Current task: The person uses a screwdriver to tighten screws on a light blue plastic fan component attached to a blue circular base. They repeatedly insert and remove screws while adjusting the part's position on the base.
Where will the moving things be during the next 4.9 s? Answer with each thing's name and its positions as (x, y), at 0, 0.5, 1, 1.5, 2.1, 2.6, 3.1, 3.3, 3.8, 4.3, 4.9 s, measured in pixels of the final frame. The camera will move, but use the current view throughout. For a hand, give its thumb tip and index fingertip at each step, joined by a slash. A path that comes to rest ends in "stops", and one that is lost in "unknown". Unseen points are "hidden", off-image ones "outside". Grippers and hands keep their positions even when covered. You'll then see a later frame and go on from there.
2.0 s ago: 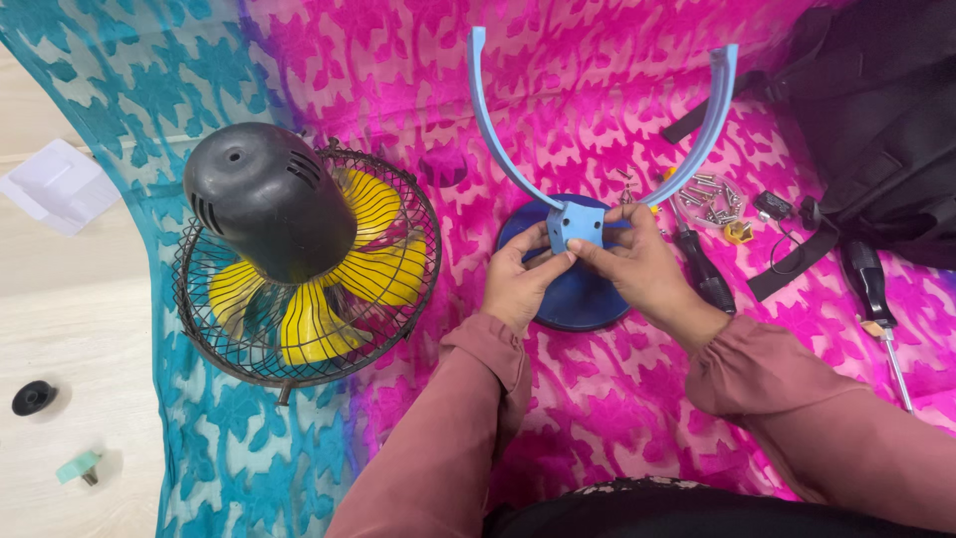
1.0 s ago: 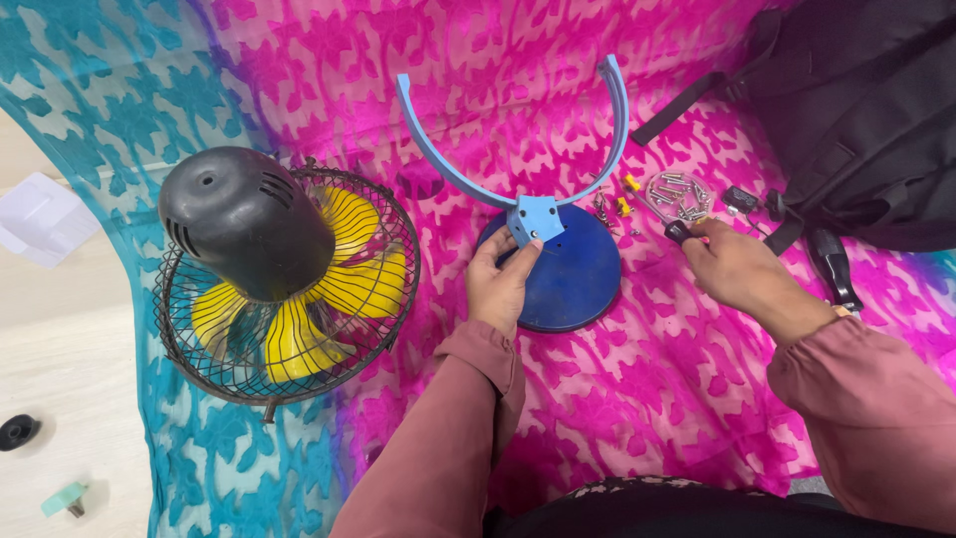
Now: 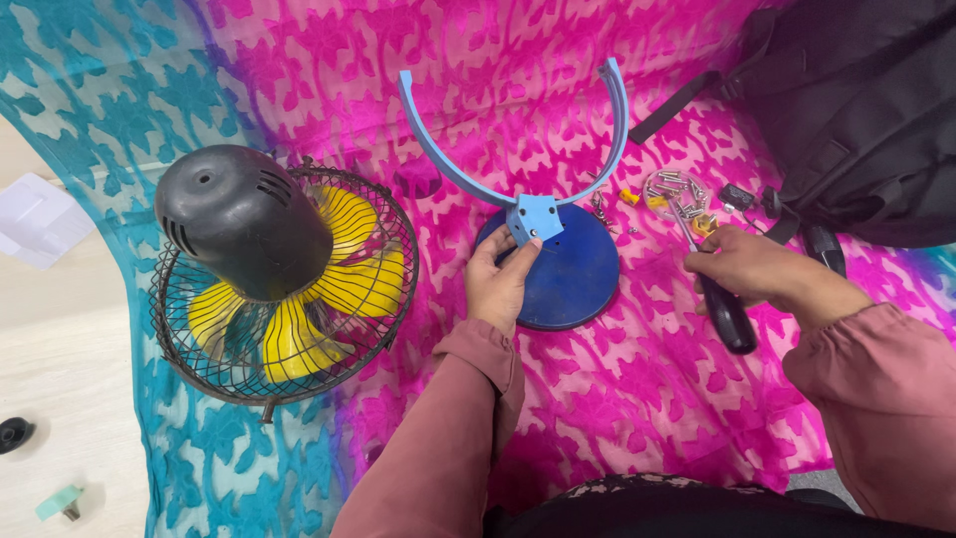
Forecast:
black-handled screwdriver: (713, 290) (703, 284) (654, 252) (645, 265) (645, 259) (647, 267) (647, 264) (651, 257) (653, 262) (653, 225) (665, 219)
right hand: (688, 264)/(698, 260) (670, 257)/(669, 229) (652, 276)/(628, 230) (642, 288)/(606, 243) (636, 278)/(610, 234) (646, 286)/(621, 247) (644, 286)/(613, 245) (634, 273)/(597, 237) (653, 282)/(620, 239) (679, 224)/(671, 204) (704, 191)/(699, 195)

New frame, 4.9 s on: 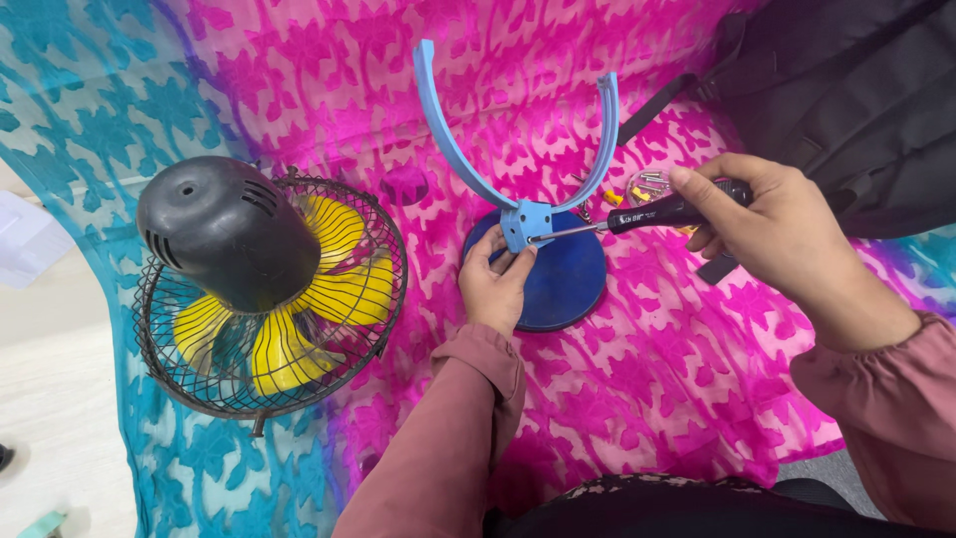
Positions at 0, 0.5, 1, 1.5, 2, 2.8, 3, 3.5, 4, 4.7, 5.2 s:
black-handled screwdriver: (645, 217) (644, 227) (638, 234) (638, 221) (640, 197) (637, 201) (628, 228) (638, 256) (637, 265) (634, 276) (631, 268)
right hand: (681, 188)/(677, 193) (668, 242)/(662, 210) (675, 237)/(702, 231) (669, 211)/(687, 188) (698, 187)/(683, 151) (681, 184)/(683, 162) (654, 226)/(653, 202) (654, 235)/(630, 252) (641, 284)/(625, 246) (636, 297)/(639, 285) (639, 265)/(639, 290)

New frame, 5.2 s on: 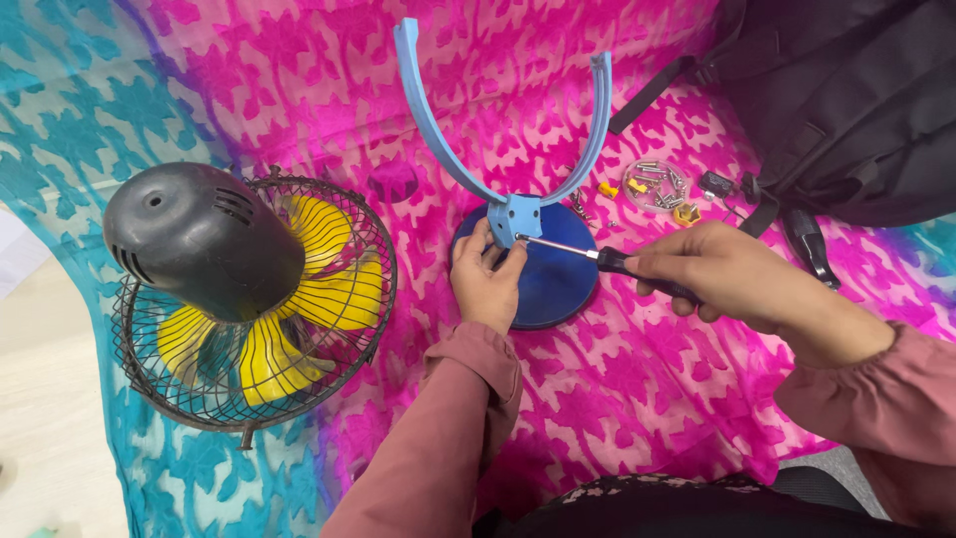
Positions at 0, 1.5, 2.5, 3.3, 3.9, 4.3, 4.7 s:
black-handled screwdriver: (624, 265) (633, 273) (627, 265) (634, 258) (623, 251) (625, 240) (628, 245)
right hand: (633, 261)/(633, 287) (663, 263)/(644, 282) (643, 295)/(641, 269) (661, 235)/(636, 287) (630, 268)/(622, 234) (679, 215)/(679, 159) (663, 223)/(650, 256)

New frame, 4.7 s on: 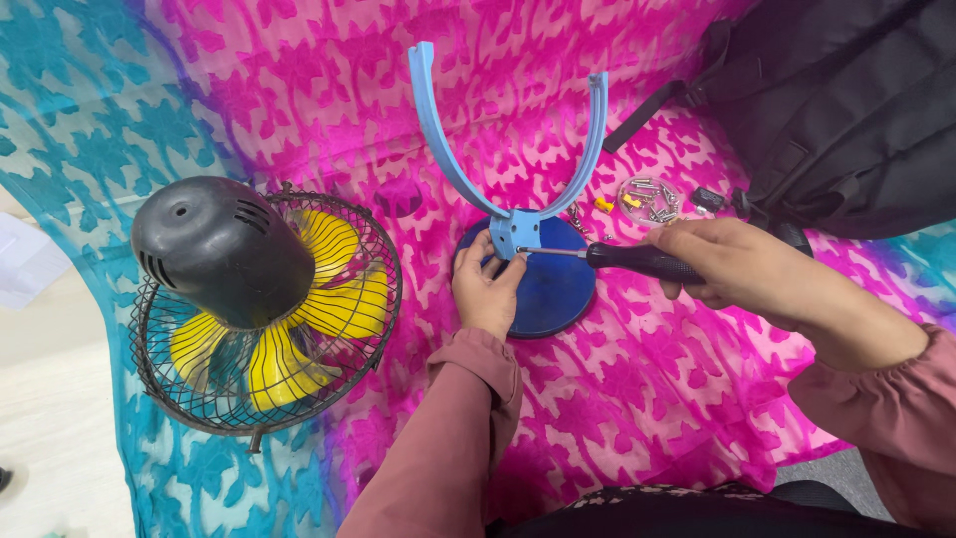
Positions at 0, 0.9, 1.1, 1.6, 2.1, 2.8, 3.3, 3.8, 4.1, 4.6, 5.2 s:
right hand: (657, 236)/(646, 268) (661, 242)/(642, 290) (652, 248)/(637, 278) (617, 266)/(619, 219) (652, 230)/(637, 200) (645, 255)/(646, 227) (664, 240)/(656, 266) (658, 235)/(637, 228) (654, 241)/(621, 273) (670, 198)/(629, 223) (675, 217)/(641, 238)

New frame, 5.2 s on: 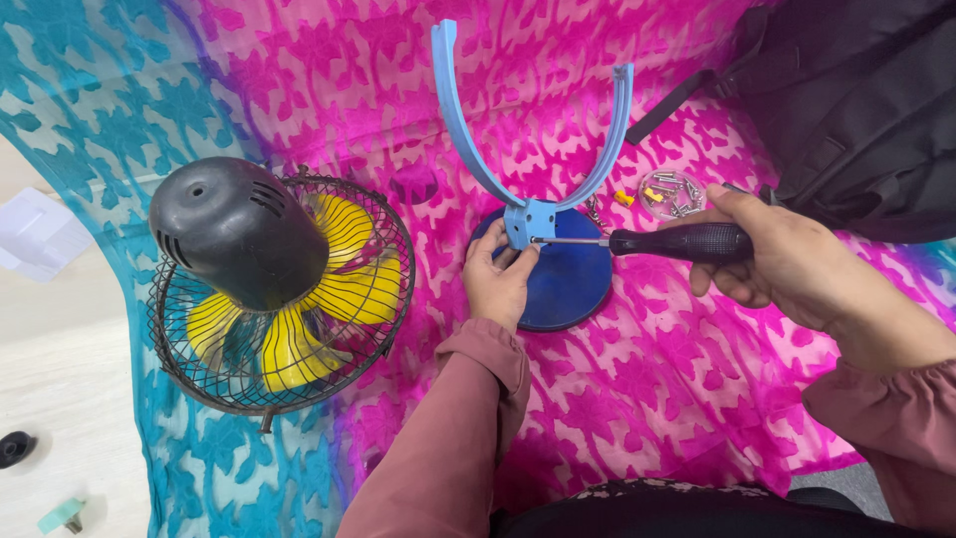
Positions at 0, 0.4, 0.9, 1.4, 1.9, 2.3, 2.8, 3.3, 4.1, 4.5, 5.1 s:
black-handled screwdriver: (650, 242) (653, 242) (644, 254) (640, 254) (648, 250) (648, 261) (642, 256) (646, 249) (647, 273) (666, 236) (588, 236)
right hand: (704, 214)/(666, 234) (671, 258)/(659, 231) (689, 231)/(674, 257) (712, 212)/(665, 247) (681, 270)/(669, 221) (702, 236)/(666, 244) (687, 240)/(660, 254) (663, 272)/(652, 234) (665, 259)/(663, 295) (700, 243)/(688, 237) (598, 257)/(617, 242)

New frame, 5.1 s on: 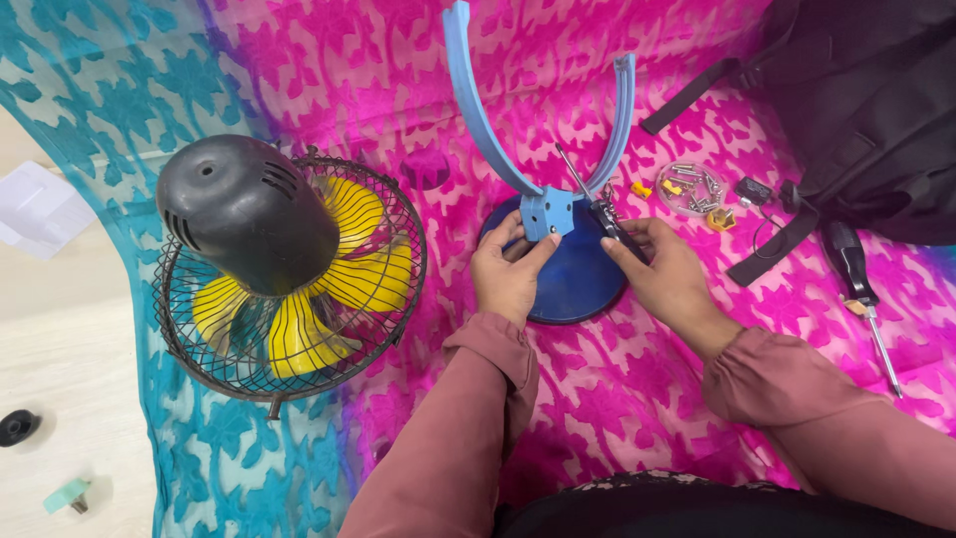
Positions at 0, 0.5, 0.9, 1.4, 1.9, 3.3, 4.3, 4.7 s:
light blue U-shaped fan bracket: (548, 212) (547, 211) (545, 208) (547, 209) (550, 208) (608, 165) (636, 158) (620, 159)
black-handled screwdriver: (611, 227) (630, 189) (630, 189) (630, 189) (630, 189) hidden hidden hidden
silver screw: (553, 229) (555, 227) (554, 227) (551, 226) (566, 209) hidden hidden hidden
left hand: (555, 238)/(530, 209) (555, 239)/(527, 209) (554, 237)/(526, 206) (549, 235)/(529, 207) (544, 231)/(536, 205) (597, 209)/(618, 163) (628, 216)/(596, 167) (620, 204)/(582, 151)
right hand: (611, 247)/(630, 231) (554, 227)/(558, 229) (562, 226)/(560, 234) (558, 235)/(571, 229) (591, 214)/(578, 208) (640, 189)/(618, 169) (662, 163)/(658, 162) (649, 155)/(642, 157)

